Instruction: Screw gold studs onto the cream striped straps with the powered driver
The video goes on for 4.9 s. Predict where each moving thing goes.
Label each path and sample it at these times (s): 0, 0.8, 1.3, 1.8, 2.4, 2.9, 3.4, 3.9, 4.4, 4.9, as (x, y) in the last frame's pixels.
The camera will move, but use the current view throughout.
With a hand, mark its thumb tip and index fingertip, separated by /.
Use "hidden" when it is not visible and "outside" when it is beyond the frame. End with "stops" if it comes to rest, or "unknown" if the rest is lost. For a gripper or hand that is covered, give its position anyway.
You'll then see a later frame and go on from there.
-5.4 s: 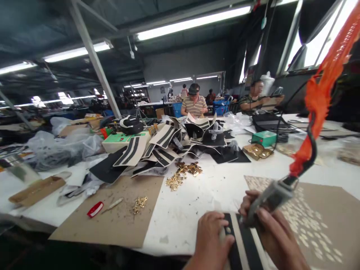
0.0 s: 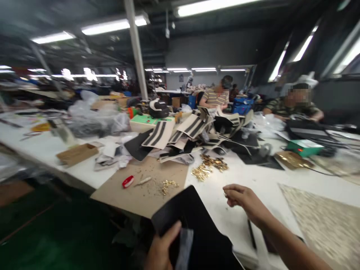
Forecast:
striped panel with plastic-wrapped handle: (194, 232) (235, 226) stops
small gold stud: (226, 196) (252, 214) (269, 226) (270, 228) (269, 229) (269, 226) stops
left hand: (180, 219)/(181, 215) (225, 201)/(221, 198) (225, 202)/(221, 198) (224, 202)/(221, 199) (223, 203)/(220, 199) (224, 203)/(220, 199) (224, 203)/(219, 198) (226, 203)/(222, 200) stops
right hand: (227, 192)/(224, 193) (274, 230)/(262, 225) (275, 228)/(268, 227) (276, 231)/(268, 229) (276, 232)/(270, 233) (278, 232)/(271, 228) (278, 233)/(270, 230) (273, 230)/(266, 229) (271, 230)/(268, 232) (272, 230)/(269, 227)

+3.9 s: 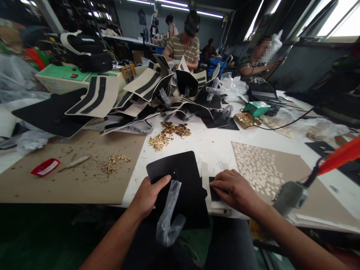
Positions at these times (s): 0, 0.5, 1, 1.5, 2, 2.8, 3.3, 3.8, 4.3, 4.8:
striped panel with plastic-wrapped handle: (179, 194) (179, 194) (180, 194) (178, 195) (181, 197) (195, 251) (222, 267) (217, 225) (216, 219) (217, 219)
small gold stud: (212, 185) (212, 184) (212, 184) (211, 184) (212, 186) (220, 191) (220, 191) hidden hidden hidden
left hand: (171, 176)/(171, 171) (171, 176)/(171, 171) (171, 176)/(171, 172) (171, 176)/(171, 172) (173, 180)/(174, 176) outside/(186, 238) (220, 264)/(209, 224) (213, 187)/(214, 187) (212, 185)/(215, 182) (212, 186)/(215, 171)
right hand: (215, 187)/(210, 187) (213, 187)/(211, 189) (214, 187)/(213, 184) (214, 186)/(213, 187) (215, 187)/(212, 186) outside/(188, 234) (241, 258)/(228, 259) (222, 188)/(220, 189) (220, 186)/(222, 191) (220, 186)/(221, 187)

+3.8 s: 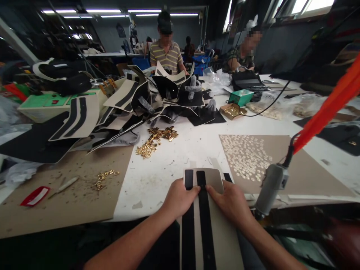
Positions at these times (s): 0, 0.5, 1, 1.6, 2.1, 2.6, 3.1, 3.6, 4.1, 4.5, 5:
grey powered screwdriver: (270, 190) (270, 190) (270, 190) (270, 190) (270, 190) (270, 190) (270, 190) (270, 190) (270, 190) (269, 189) (225, 153)
striped panel with plastic-wrapped handle: (206, 223) (205, 217) (206, 217) (207, 211) (210, 211) (207, 224) (205, 226) (206, 227) (207, 226) (207, 227) (203, 223)
left hand: (199, 186)/(201, 186) (198, 184)/(201, 181) (199, 185)/(199, 170) (200, 183)/(201, 177) (201, 182)/(201, 176) (201, 188)/(201, 179) (202, 190)/(202, 180) stops
right hand: (208, 185)/(208, 186) (208, 183)/(211, 187) (208, 183)/(211, 184) (274, 192)/(271, 191) (280, 185)/(274, 187) (294, 191)/(287, 189) (201, 180)/(201, 185) (202, 181)/(204, 184) (248, 195)/(252, 192) (252, 189)/(257, 195) (200, 158)/(208, 164)

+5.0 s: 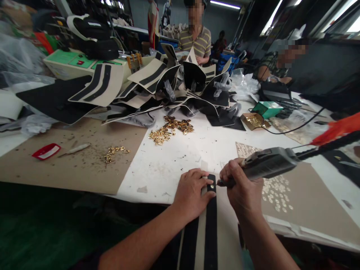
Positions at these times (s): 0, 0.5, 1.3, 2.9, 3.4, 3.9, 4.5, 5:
grey powered screwdriver: (265, 164) (254, 167) (234, 166) hidden hidden (312, 231) stops
striped panel with plastic-wrapped handle: (207, 227) (208, 227) (208, 225) (172, 214) hidden hidden (176, 190) (177, 190)
small gold stud: hidden hidden hidden hidden (110, 155) (167, 152) hidden hidden
left hand: (214, 195)/(215, 184) (214, 194)/(215, 185) (213, 192)/(214, 187) (139, 220)/(149, 205) unknown
right hand: (228, 161)/(233, 169) (219, 168)/(223, 178) (208, 173)/(214, 179) unknown

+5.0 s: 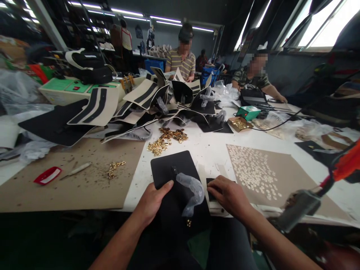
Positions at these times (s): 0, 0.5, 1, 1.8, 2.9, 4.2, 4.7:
striped panel with plastic-wrapped handle: (181, 193) (180, 193) (181, 194) (204, 231) (228, 234) (217, 217) (217, 215)
small gold stud: hidden hidden (209, 187) (222, 196) hidden hidden hidden
left hand: (173, 181)/(176, 182) (172, 180)/(175, 179) (173, 181)/(175, 183) outside/(212, 237) (214, 198)/(211, 199) (207, 182)/(210, 183) (206, 182)/(209, 181)
right hand: (211, 187)/(209, 190) (212, 187)/(208, 188) (212, 187)/(208, 187) outside/(205, 220) (221, 193)/(218, 195) (216, 182)/(217, 185) (215, 181)/(217, 185)

